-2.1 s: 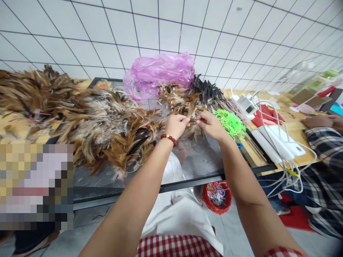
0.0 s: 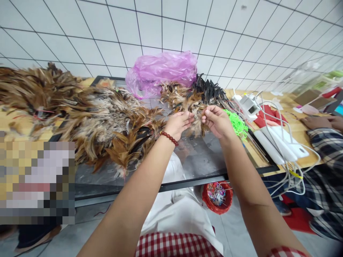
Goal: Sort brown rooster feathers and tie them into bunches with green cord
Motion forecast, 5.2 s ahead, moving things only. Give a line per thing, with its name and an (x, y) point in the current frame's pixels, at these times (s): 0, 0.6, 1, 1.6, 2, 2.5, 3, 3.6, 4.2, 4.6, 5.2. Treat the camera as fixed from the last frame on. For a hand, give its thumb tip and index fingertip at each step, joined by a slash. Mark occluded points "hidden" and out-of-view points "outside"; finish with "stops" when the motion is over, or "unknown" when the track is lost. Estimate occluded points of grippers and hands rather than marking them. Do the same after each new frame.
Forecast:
small bunch of brown rooster feathers: (187, 106) (188, 109) (194, 109) (187, 101) (171, 97) (169, 99) (171, 99) (178, 102) (192, 109) (191, 108) (195, 114)
left hand: (192, 112)/(191, 114) (191, 116)/(191, 119) (196, 117)/(196, 119) (190, 106)/(189, 110) (175, 105)/(176, 106) (175, 104)/(175, 106) (177, 104)/(177, 108) (184, 109)/(185, 111) (195, 116)/(193, 118) (192, 115)/(191, 116) (201, 121)/(200, 123)
right hand: (204, 111)/(206, 112) (211, 106)/(213, 109) (207, 108)/(210, 109) (189, 122)/(191, 114) (199, 123)/(200, 122) (194, 119)/(197, 123) (198, 123)/(198, 124) (199, 114)/(201, 116) (195, 116)/(196, 117) (193, 117)/(198, 117) (197, 117)/(200, 122)

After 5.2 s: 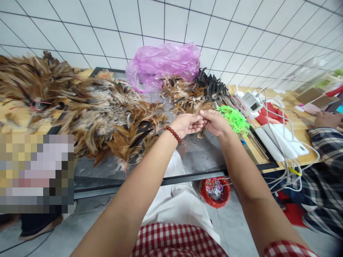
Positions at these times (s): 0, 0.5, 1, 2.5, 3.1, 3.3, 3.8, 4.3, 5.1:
small bunch of brown rooster feathers: (197, 109) (194, 106) (184, 98) (183, 97) (188, 103) (185, 99) (194, 104) (199, 108) (199, 107)
left hand: (204, 116)/(202, 119) (197, 112)/(198, 113) (186, 105)/(187, 105) (187, 105)/(188, 107) (191, 112)/(192, 116) (189, 107)/(191, 109) (196, 114)/(197, 115) (204, 118)/(202, 118) (201, 115)/(202, 114)
right hand: (200, 112)/(202, 118) (191, 122)/(196, 104) (199, 119)/(199, 121) (197, 115)/(194, 115) (203, 112)/(199, 109) (203, 112)/(200, 111) (204, 104)/(199, 104) (210, 109)/(207, 107) (209, 111)/(205, 110)

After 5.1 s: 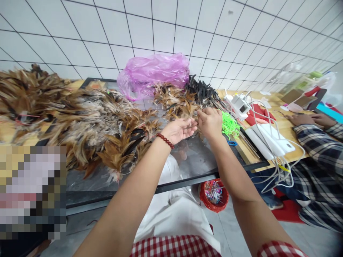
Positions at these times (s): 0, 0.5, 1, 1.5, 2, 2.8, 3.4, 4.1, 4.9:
small bunch of brown rooster feathers: (190, 113) (186, 108) (183, 110) (188, 113) (185, 112) (190, 115) (176, 105) (178, 110) (185, 112)
blue thread snips: (232, 143) (232, 143) (232, 143) (232, 143) (232, 143) (229, 143) (228, 142) (187, 124) (189, 127)
left hand: (192, 120)/(193, 120) (187, 116)/(190, 116) (186, 117)/(187, 118) (191, 121)/(191, 122) (190, 118)/(188, 119) (198, 123)/(196, 126) (185, 111)/(184, 113) (186, 116)/(184, 119) (191, 118)/(189, 122)
right hand: (200, 115)/(196, 115) (191, 112)/(189, 115) (188, 118)/(189, 118) (190, 116)/(191, 116) (186, 122)/(190, 106) (190, 119)/(193, 124) (231, 143)/(225, 140) (190, 126)/(189, 126) (191, 127)/(190, 128)

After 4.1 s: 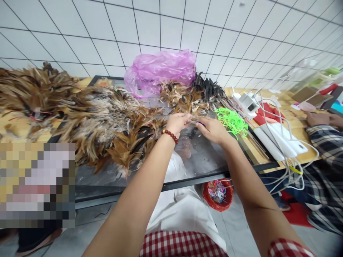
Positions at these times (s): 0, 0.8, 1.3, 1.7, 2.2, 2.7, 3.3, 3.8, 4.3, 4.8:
small bunch of brown rooster feathers: (185, 107) (192, 109) (187, 107) (188, 108) (183, 105) (181, 104) (192, 110) (194, 111) (190, 110) (183, 106)
blue thread snips: (194, 122) (197, 124) (222, 127) (241, 142) stops
left hand: (193, 114)/(191, 117) (199, 116)/(197, 120) (194, 113)/(194, 116) (194, 115)/(195, 117) (189, 111)/(189, 113) (187, 111)/(187, 113) (194, 117)/(195, 118) (200, 121)/(200, 123) (195, 116)/(196, 117) (187, 114)/(189, 114)
right hand: (196, 124)/(195, 124) (198, 125)/(196, 126) (220, 128)/(221, 127) (215, 131)/(214, 121) (199, 112)/(197, 104) (201, 122)/(203, 124) (196, 118)/(196, 117) (198, 116)/(199, 118) (196, 120)/(202, 103) (203, 128)/(206, 129)

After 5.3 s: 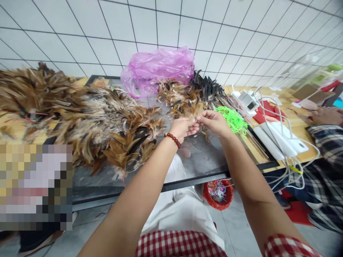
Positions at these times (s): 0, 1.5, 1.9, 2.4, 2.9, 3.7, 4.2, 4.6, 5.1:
small bunch of brown rooster feathers: (193, 111) (184, 105) (172, 99) (162, 98) (172, 98) (163, 92) (173, 94) (174, 94) (181, 100)
left hand: (197, 119)/(197, 121) (192, 115)/(192, 116) (181, 106)/(181, 109) (171, 103)/(173, 105) (179, 108)/(181, 109) (171, 100)/(172, 103) (179, 104)/(180, 107) (181, 104)/(183, 105) (186, 111)/(186, 113)
right hand: (197, 119)/(198, 119) (201, 120)/(203, 120) (192, 123)/(188, 118) (188, 119)/(188, 118) (195, 111)/(196, 113) (184, 124)/(182, 123) (193, 110)/(194, 114) (190, 112)/(190, 113) (196, 114)/(192, 117)

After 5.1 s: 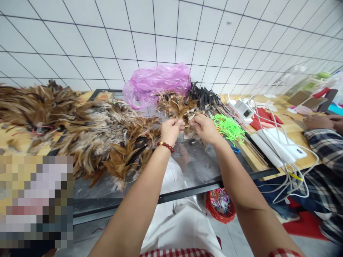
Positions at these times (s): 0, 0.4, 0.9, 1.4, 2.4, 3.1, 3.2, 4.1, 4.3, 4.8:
small bunch of brown rooster feathers: (178, 111) (184, 117) (179, 118) (184, 120) (185, 119) (183, 122) (180, 124) (185, 126) (186, 127) (189, 125)
left hand: (184, 120)/(184, 123) (190, 128)/(189, 130) (184, 128)/(183, 130) (187, 127)/(190, 130) (186, 125)/(185, 130) (183, 111)/(183, 115) (171, 109)/(172, 112) (187, 117)/(186, 118) (187, 117)/(188, 118) (186, 119)/(188, 126)
right hand: (193, 123)/(190, 126) (189, 125)/(187, 127) (184, 130)/(174, 124) (189, 127)/(187, 127) (191, 124)/(187, 126) (183, 125)/(185, 133) (186, 125)/(188, 134) (188, 121)/(191, 119) (187, 121)/(192, 120) (190, 119)/(189, 113)

